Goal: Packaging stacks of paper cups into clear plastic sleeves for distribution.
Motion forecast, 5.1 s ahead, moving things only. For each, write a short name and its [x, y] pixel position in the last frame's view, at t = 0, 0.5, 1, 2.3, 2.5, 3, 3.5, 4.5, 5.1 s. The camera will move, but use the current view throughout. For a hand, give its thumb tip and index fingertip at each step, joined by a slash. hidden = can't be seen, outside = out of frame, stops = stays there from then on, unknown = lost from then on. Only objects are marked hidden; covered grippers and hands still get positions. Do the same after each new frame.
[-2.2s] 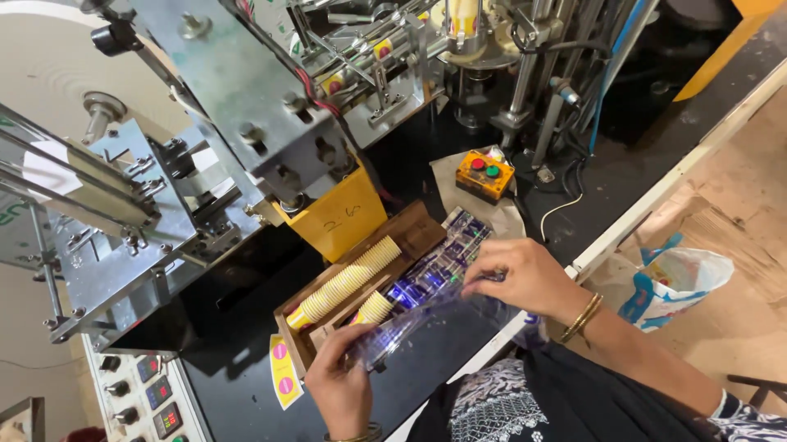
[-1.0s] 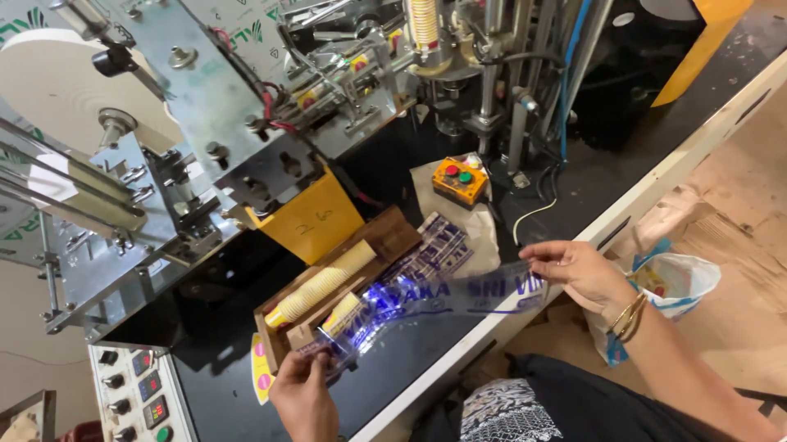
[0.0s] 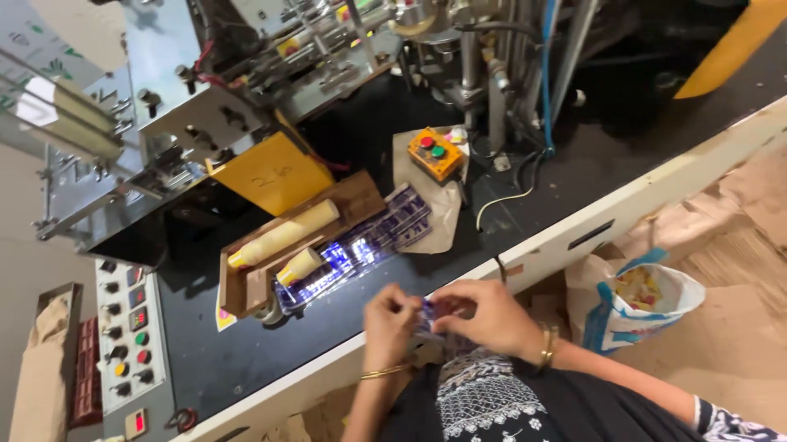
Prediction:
clear plastic sleeve with purple print: [430, 322] [451, 310] [450, 320] [379, 263] [382, 262] [399, 266] [398, 269] [423, 296] [398, 287]
left hand: [418, 297]/[406, 312] [449, 297]/[438, 295] [438, 299]/[436, 293] [369, 266]/[337, 228] [377, 268]/[358, 226] [405, 278]/[376, 222] [404, 268]/[373, 229] [402, 287]/[405, 254] [382, 274]/[375, 276]
right hand: [444, 317]/[441, 299] [462, 292]/[462, 283] [455, 295]/[450, 285] [391, 251]/[383, 227] [394, 253]/[388, 237] [397, 259]/[399, 249] [410, 263]/[415, 256] [420, 279]/[422, 271] [412, 279]/[401, 277]

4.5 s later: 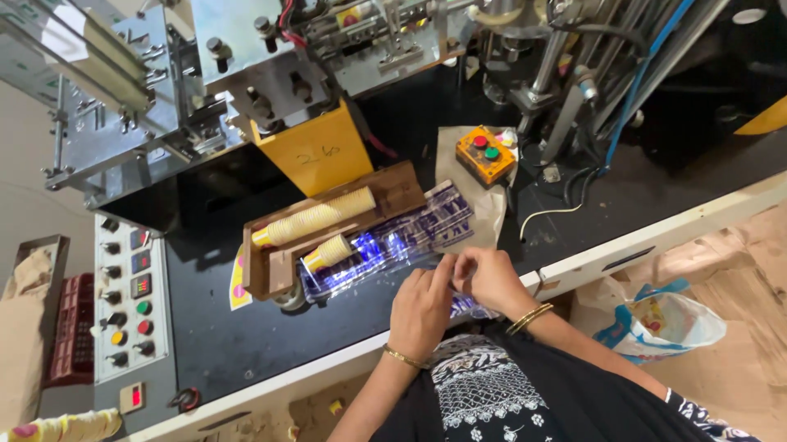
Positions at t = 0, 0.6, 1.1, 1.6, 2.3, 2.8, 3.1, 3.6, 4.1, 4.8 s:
clear plastic sleeve with purple print: [465, 301] [441, 289] [471, 263] [437, 237] [414, 251] [433, 259] [451, 267] [543, 190] [636, 160] [566, 212]
long stack of yellow paper cups: [314, 217] [314, 217] [314, 217] [314, 217] [314, 204] [274, 256] [327, 282] [516, 327] [710, 343] [740, 340]
left hand: [446, 290]/[456, 256] [424, 274]/[417, 275] [439, 297]/[436, 278] [296, 243]/[287, 231] [285, 245]/[285, 225] [292, 213]/[299, 187] [350, 192]/[371, 173] [509, 191]/[523, 162] [569, 213]/[560, 182] [525, 277]/[520, 275]
right hand: [457, 282]/[460, 274] [457, 283]/[446, 279] [512, 225]/[506, 226] [406, 205]/[407, 205] [392, 213]/[393, 219] [349, 335]/[342, 344] [462, 239]/[457, 239] [542, 139]/[559, 152] [609, 189]/[626, 190] [652, 311]/[677, 326]

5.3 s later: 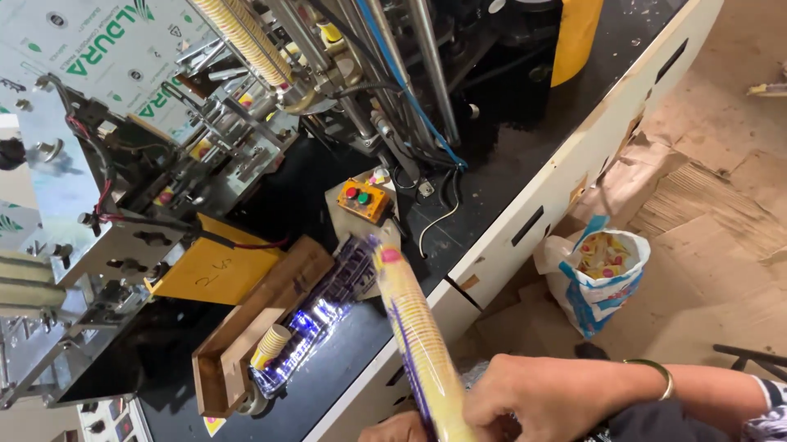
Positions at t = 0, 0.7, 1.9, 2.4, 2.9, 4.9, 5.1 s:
clear plastic sleeve with purple print: [418, 344] [430, 407] [359, 410] [335, 390] [361, 389] outside [250, 406]
long stack of yellow paper cups: [424, 356] [421, 418] [345, 421] [317, 396] [347, 393] outside [246, 411]
left hand: [407, 391]/[392, 400] [404, 433]/[397, 410] [341, 414]/[347, 405] [308, 400]/[306, 393] [334, 401]/[340, 394] outside outside
right hand: outside/[510, 441] [426, 399]/[416, 395] [336, 408]/[336, 402] [336, 409]/[336, 394] [353, 407]/[353, 391] [485, 283]/[473, 284] [458, 338]/[436, 334]

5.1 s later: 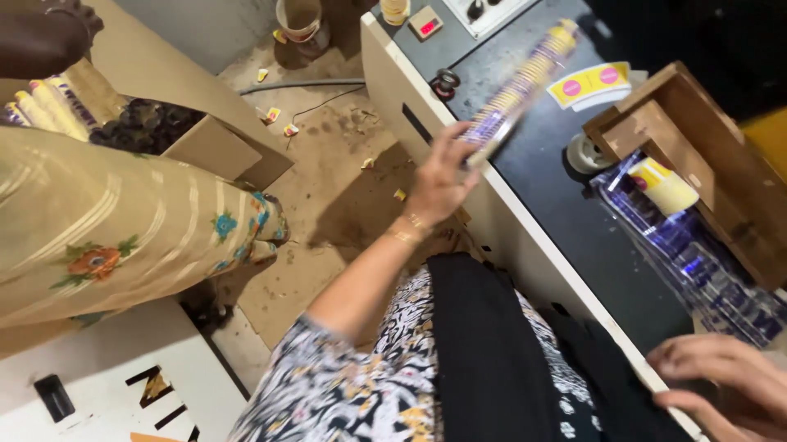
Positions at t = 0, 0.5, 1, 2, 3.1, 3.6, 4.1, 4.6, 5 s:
clear plastic sleeve with purple print: [516, 96] [522, 122] [477, 36] [651, 31] stops
long stack of yellow paper cups: [516, 96] [522, 122] [477, 36] [651, 31] stops
short stack of yellow paper cups: [664, 185] [664, 185] [664, 185] [687, 108] [608, 49] [608, 49] [608, 49] [608, 49] [595, 34]
long stack of yellow paper cups: hidden hidden hidden outside hidden hidden hidden [630, 107] [616, 89]
left hand: [477, 169]/[471, 146] [505, 184]/[510, 149] [450, 135]/[447, 105] [592, 106]/[640, 108] unknown
right hand: [667, 396]/[677, 376] [694, 377]/[697, 355] [578, 262]/[585, 238] [692, 359]/[717, 333] [696, 402]/[730, 373] outside/[758, 410] [685, 394]/[720, 370] [663, 355]/[696, 331] [629, 340]/[650, 301]

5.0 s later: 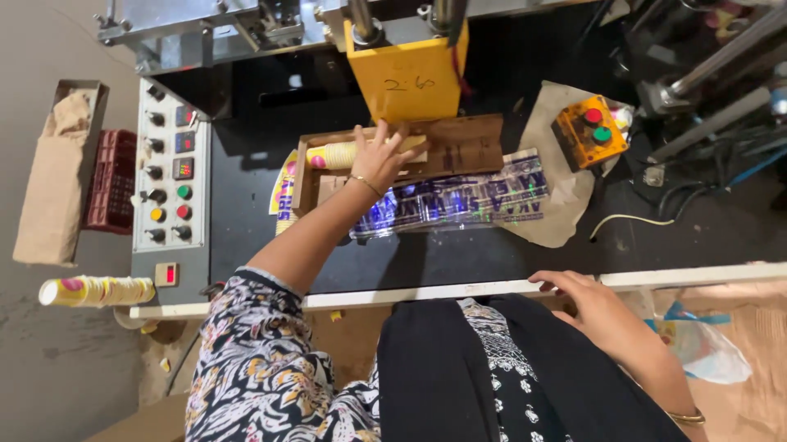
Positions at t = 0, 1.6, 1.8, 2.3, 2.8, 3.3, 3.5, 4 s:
long stack of yellow paper cups: [391, 151] hidden hidden [363, 155] [381, 156] [374, 151] stops
right hand: [549, 316]/[533, 276] [644, 311]/[640, 277] [628, 302]/[625, 270] [494, 169]/[495, 158] [472, 152]/[472, 149] [454, 148]/[454, 144] [448, 149]/[449, 145] [443, 152]/[447, 145]

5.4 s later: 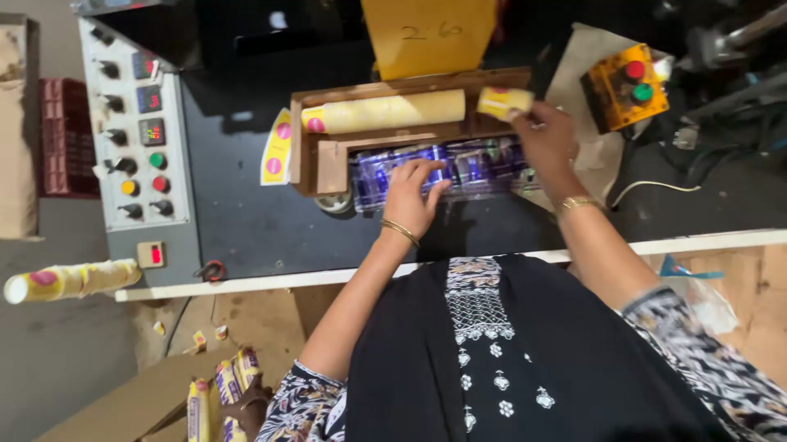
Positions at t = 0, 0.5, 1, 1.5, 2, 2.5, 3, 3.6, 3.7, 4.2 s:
long stack of yellow paper cups: [384, 112] [383, 113] [374, 124] [385, 132] stops
short stack of yellow paper cups: [505, 103] [465, 111] [497, 150] [390, 179] [389, 156] [404, 194] [403, 186] [400, 176] stops
clear plastic sleeve with purple print: hidden hidden hidden [467, 164] [477, 175] [512, 193] [472, 229] [468, 256] [490, 247] [555, 269]
left hand: [448, 183]/[442, 165] [458, 129]/[456, 101] [452, 137]/[450, 102] [406, 196]/[398, 184] [392, 176]/[391, 171] [418, 197]/[408, 172] [433, 219]/[426, 176] [464, 264]/[456, 211] [480, 252]/[492, 201] [455, 287]/[460, 267]
right hand: [509, 115]/[512, 110] [469, 118]/[468, 113] [509, 157]/[512, 144] [461, 189]/[463, 157] [484, 187]/[474, 179] [586, 184]/[577, 171] [503, 230]/[525, 226] [491, 234]/[500, 224] [497, 244]/[504, 228] [664, 258]/[666, 243]

